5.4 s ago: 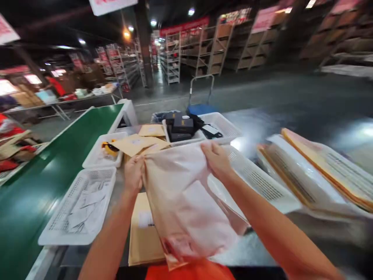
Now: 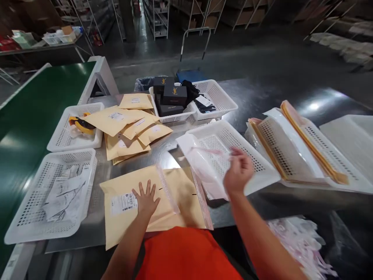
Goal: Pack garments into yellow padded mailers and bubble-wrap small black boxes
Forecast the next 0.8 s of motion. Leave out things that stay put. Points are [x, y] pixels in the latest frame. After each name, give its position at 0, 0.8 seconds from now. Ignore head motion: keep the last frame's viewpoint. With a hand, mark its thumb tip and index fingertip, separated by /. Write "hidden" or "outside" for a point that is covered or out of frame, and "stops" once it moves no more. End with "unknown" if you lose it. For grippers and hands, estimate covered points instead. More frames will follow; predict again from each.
right hand: [234, 163]/[224, 164] [165, 192]/[165, 195]

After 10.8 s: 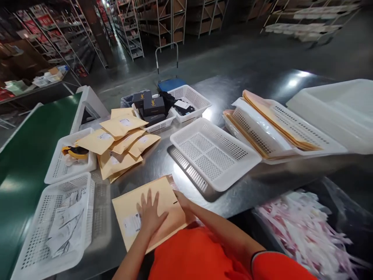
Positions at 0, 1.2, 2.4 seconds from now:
pink adhesive backing strip: [178, 194] [219, 177] hidden
left hand: [165, 210]/[159, 192] [168, 211]/[168, 198] [167, 212]/[164, 198]
right hand: [167, 197]/[166, 195] [208, 176]/[214, 180] [167, 198]/[167, 199]

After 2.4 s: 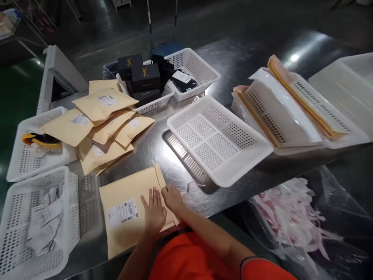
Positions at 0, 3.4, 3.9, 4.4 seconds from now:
yellow padded mailer with label: [137, 208] [107, 95] stops
white basket of yellow mailers: [274, 117] hidden [205, 141] [206, 141]

